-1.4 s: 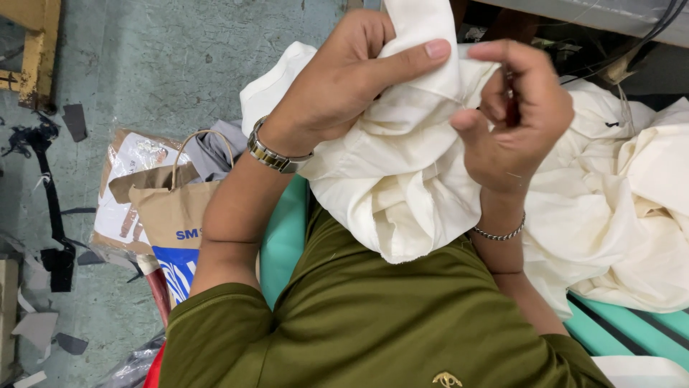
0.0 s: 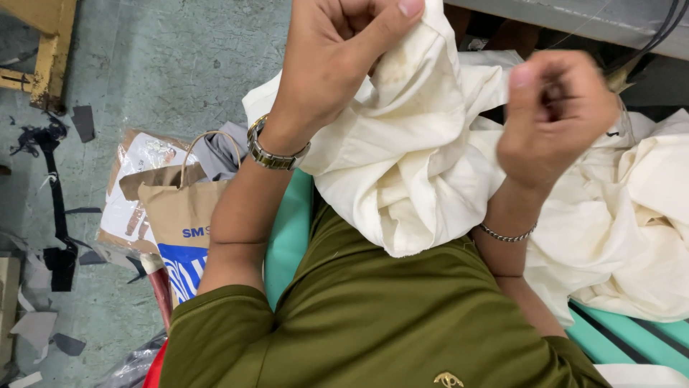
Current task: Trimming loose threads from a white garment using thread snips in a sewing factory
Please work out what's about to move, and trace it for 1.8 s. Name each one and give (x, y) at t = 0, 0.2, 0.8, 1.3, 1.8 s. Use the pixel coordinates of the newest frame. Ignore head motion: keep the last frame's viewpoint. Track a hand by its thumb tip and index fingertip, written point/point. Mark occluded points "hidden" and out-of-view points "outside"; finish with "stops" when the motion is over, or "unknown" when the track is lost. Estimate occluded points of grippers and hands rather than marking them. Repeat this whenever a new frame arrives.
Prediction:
red and black thread snips: (553, 97) (598, 85) (547, 113) (513, 110) (546, 89)
left hand: (417, 3)/(378, 55) (414, 1)/(406, 21) outside/(367, 20) (412, 4)/(382, 45) (430, 147)/(425, 105)
right hand: (520, 66)/(513, 83) (559, 56)/(545, 62) (510, 94)/(510, 98) (465, 102)/(474, 76) (516, 52)/(513, 63)

